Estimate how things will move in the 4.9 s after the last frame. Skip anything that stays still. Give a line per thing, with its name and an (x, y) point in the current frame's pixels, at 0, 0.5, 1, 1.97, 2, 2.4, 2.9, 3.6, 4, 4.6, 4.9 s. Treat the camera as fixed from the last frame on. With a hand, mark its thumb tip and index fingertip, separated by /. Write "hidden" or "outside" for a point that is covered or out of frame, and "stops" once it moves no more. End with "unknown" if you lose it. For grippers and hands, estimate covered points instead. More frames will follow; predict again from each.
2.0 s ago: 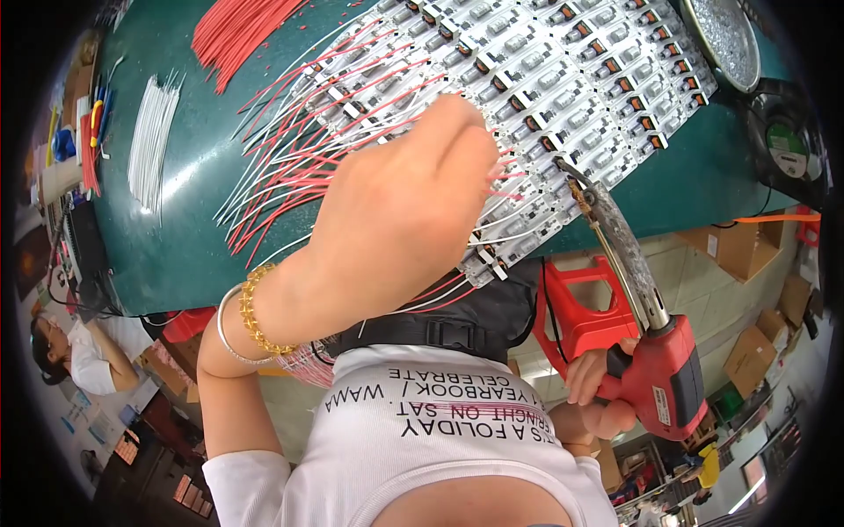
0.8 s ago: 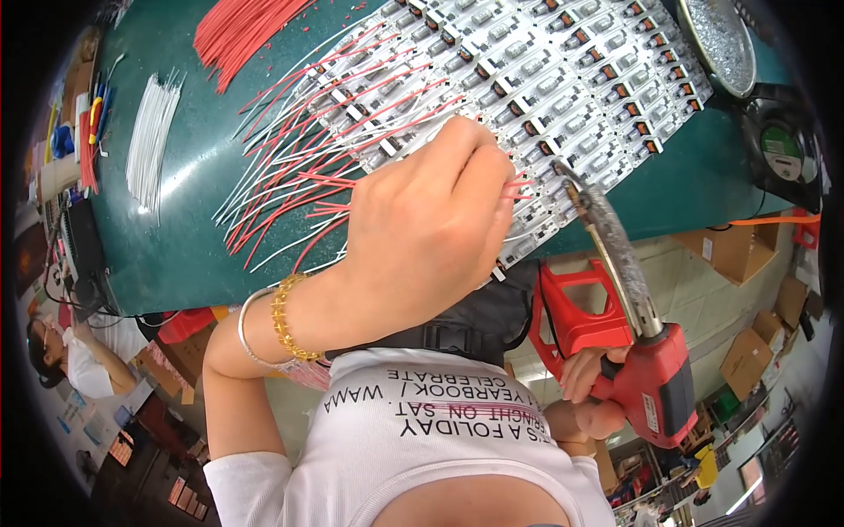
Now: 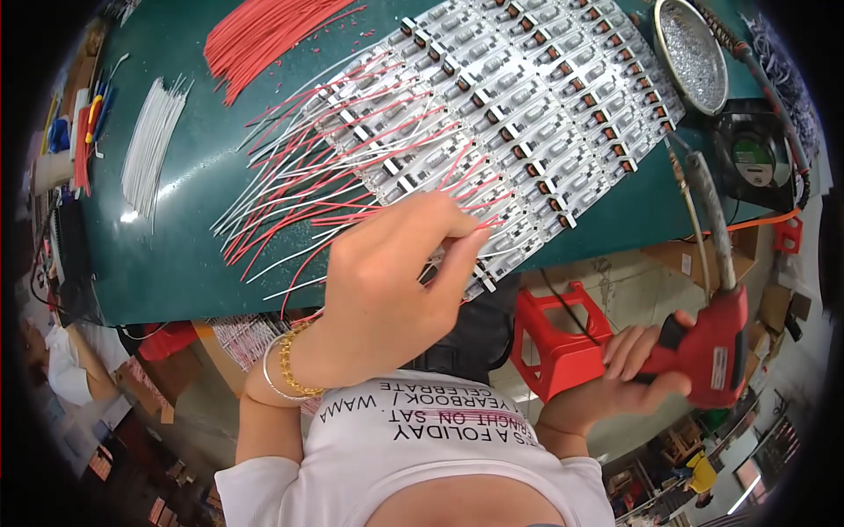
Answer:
red soldering gun: (712, 336) (656, 379) (654, 389) (632, 381) (631, 380) (639, 391) (626, 388) (658, 355) (653, 355) (633, 385) (624, 396)
few red wires: (481, 227) (534, 216) (530, 224) (519, 217) (518, 218) (539, 237) hidden hidden hidden hidden hidden
single red wire: hidden hidden hidden hidden hidden hidden hidden hidden outside (524, 253) hidden
left hand: (472, 231)/(473, 230) (486, 231)/(512, 222) (501, 232)/(511, 228) (489, 226)/(494, 230) (487, 226)/(493, 231) (511, 244)/(517, 240) (502, 244)/(510, 242) (357, 79)/(345, 70) (343, 17)/(342, 15) (491, 250)/(499, 245) (511, 253)/(520, 255)
right hand: (688, 396)/(683, 300) (638, 429)/(637, 347) (632, 428)/(626, 348) (600, 453)/(596, 362) (600, 453)/(596, 360) (605, 453)/(603, 365) (603, 452)/(601, 371) (634, 409)/(625, 338) (629, 405)/(620, 335) unknown

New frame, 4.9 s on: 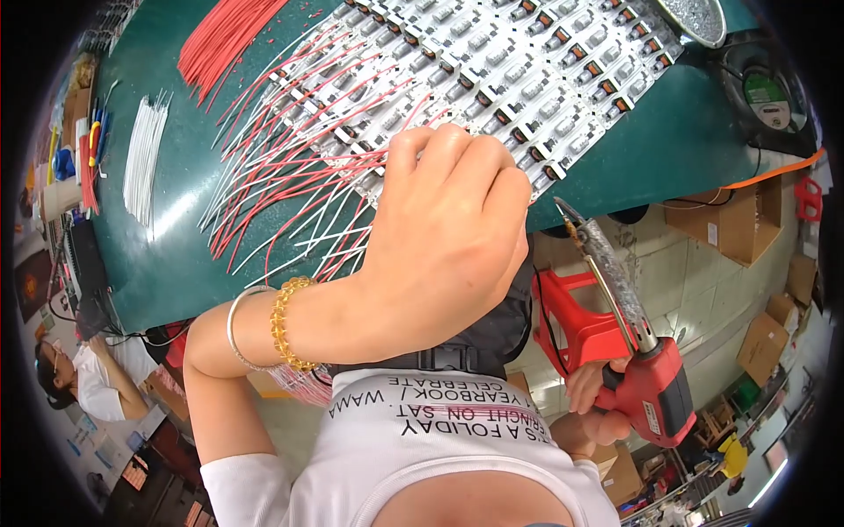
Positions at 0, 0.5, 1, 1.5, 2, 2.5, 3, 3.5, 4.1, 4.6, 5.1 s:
red soldering gun: (653, 375) (637, 375) (640, 371) (664, 369) (672, 339) (668, 349) (675, 297) (685, 299) (586, 152) (558, 144) (579, 167)
white circuit board panel: (472, 82) (472, 82) (472, 82) (472, 82) (391, 129) (365, 147) stops
bunch of red wires: hidden hidden hidden hidden hidden (253, 10) (218, 9) (223, 3) (267, 103) (273, 109) (266, 110)
left hand: (502, 215)/(507, 215) (498, 212)/(506, 212) (493, 214)/(501, 214) (496, 217)/(500, 210) (389, 315)/(371, 302) (284, 8)/outside outside (258, 24)/(253, 25) (313, 60)/(303, 68) (318, 65)/(303, 67) (310, 68)/(296, 74)
right hand: (603, 414)/(597, 347) (589, 413)/(590, 360) (608, 432)/(602, 358) (628, 415)/(610, 339) (637, 406)/(630, 302) (596, 401)/(658, 284) (618, 352)/(643, 244) (625, 354)/(655, 247) (512, 331)/(523, 180) (501, 275)/(512, 196) (513, 300)/(531, 185)

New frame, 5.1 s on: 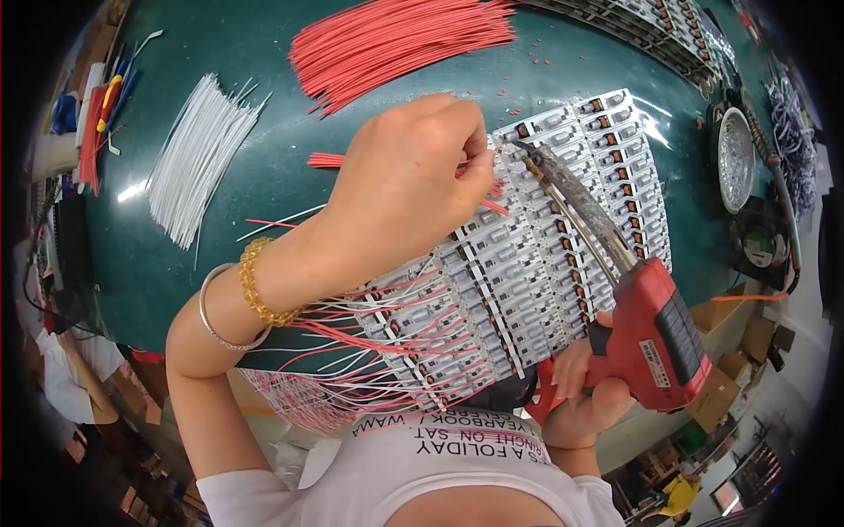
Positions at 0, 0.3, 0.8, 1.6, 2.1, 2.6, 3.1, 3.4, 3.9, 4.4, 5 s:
red soldering gun: (653, 316) (666, 335) (650, 324) (654, 335) (655, 348) (652, 348) (647, 345) (649, 347) (650, 355) (652, 357) (657, 372)
bunch of red wires: (411, 177) (407, 191) (411, 193) (410, 193) (422, 207) (417, 210) (421, 205) (419, 205) (424, 217) (426, 215) (438, 248)
left hand: (477, 156)/(460, 155) (481, 178)/(473, 167) (494, 174)/(479, 167) (483, 173)/(478, 165) (491, 188)/(488, 182) (495, 187)/(486, 185) (499, 182)/(488, 185) (497, 186)/(483, 188) (510, 211)/(496, 204) (509, 206)/(494, 195) (511, 240)/(505, 234)
right hand: (618, 393)/(606, 304) (630, 409)/(623, 315) (626, 400)/(596, 325) (614, 410)/(610, 326) (630, 417)/(611, 324) (628, 421)/(608, 326) (606, 415)/(596, 339) (622, 417)/(607, 326) (625, 424)/(608, 337) (608, 422)/(603, 349) (636, 435)/(614, 348)

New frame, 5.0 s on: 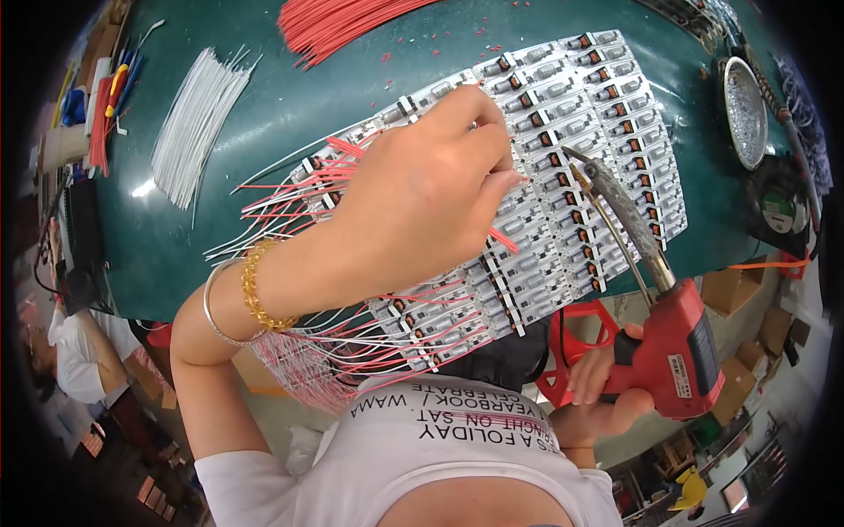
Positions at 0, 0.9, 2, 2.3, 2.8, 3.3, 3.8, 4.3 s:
red soldering gun: (674, 336) (659, 332) (658, 349) (665, 343) (667, 341) (664, 352) (644, 359) (657, 359)
bunch of red wires: (422, 191) (420, 186) (427, 200) (432, 200) (431, 200) (426, 203) (430, 214) (432, 214)
left hand: (500, 181)/(491, 173) (492, 163)/(485, 162) (509, 180)/(496, 174) (511, 179)/(499, 169) (499, 160)/(515, 140) (507, 185)/(502, 179) (517, 196)/(510, 196) (520, 203)/(510, 190)
right hand: (651, 409)/(626, 311) (633, 402)/(614, 314) (622, 416)/(616, 333) (638, 414)/(617, 320) (643, 408)/(620, 317) (639, 422)/(618, 325) (619, 426)/(604, 348) (630, 426)/(616, 334)

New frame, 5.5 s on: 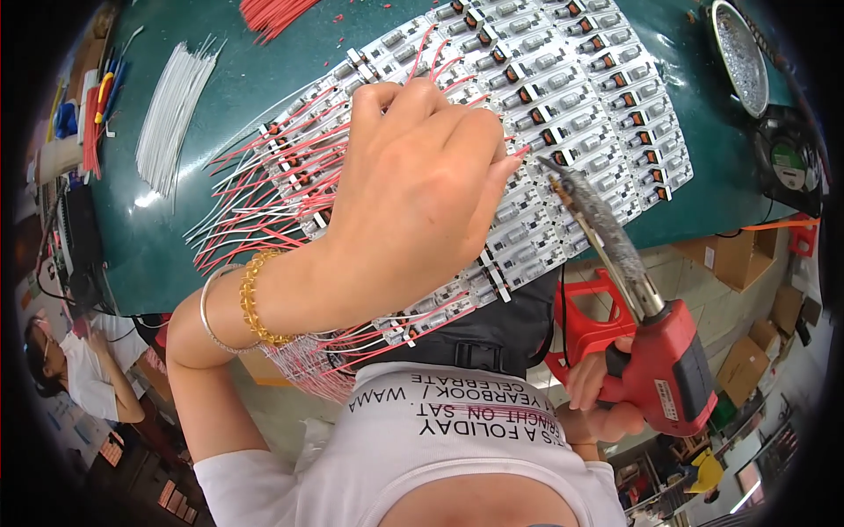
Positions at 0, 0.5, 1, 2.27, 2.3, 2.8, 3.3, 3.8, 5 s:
red soldering gun: (663, 353) (662, 355) (677, 352) (676, 371) (675, 371) (653, 369) hidden hidden (674, 371)
bunch of red wires: (422, 171) (418, 171) (417, 173) (536, 193) (542, 200) (540, 200) (544, 199) (545, 218) hidden
left hand: (501, 166)/(483, 170) (502, 165)/(485, 169) (496, 158)/(481, 163) (519, 193)/(511, 201) (519, 196)/(513, 202) (523, 204)/(517, 215) (527, 204)/(522, 211) (526, 221)/(526, 217) (512, 199)/(529, 187)
right hand: (641, 430)/(629, 321) (621, 422)/(618, 313) (641, 433)/(633, 319) (634, 449)/(638, 338) (635, 447)/(641, 337) (623, 431)/(622, 338) unknown

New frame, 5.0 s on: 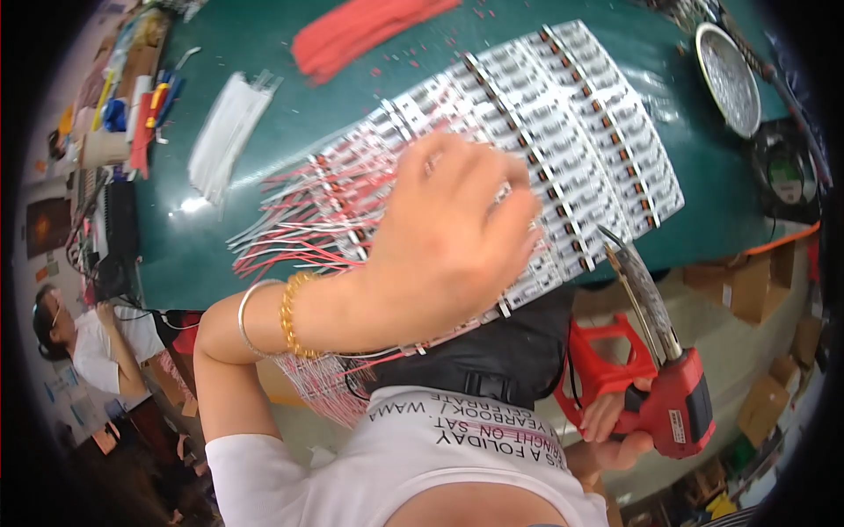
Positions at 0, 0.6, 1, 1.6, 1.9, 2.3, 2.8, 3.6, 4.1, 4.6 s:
red soldering gun: (674, 391) (684, 381) (680, 386) (650, 412) (641, 413) (648, 416) (653, 424) (641, 422) (675, 399) (684, 352)
pair of red wires: hidden outside (451, 69) (544, 259) (544, 259) (546, 257) (565, 275) hidden hidden hidden
left hand: (513, 227)/(524, 215) outside outside (518, 263)/(518, 270) (519, 262)/(518, 271) (522, 264)/(518, 273) (537, 279)/(543, 276) (530, 276)/(534, 280) (496, 265)/(503, 251) (250, 130)/(249, 115)
right hand: (650, 452)/(637, 373) (651, 435)/(646, 362) (649, 438)/(643, 363) (623, 469)/(619, 386) (606, 470)/(611, 390) (613, 456)/(614, 397) (617, 486)/(617, 400) (611, 471)/(609, 394) (648, 447)/(652, 366) (658, 396)/(653, 324)

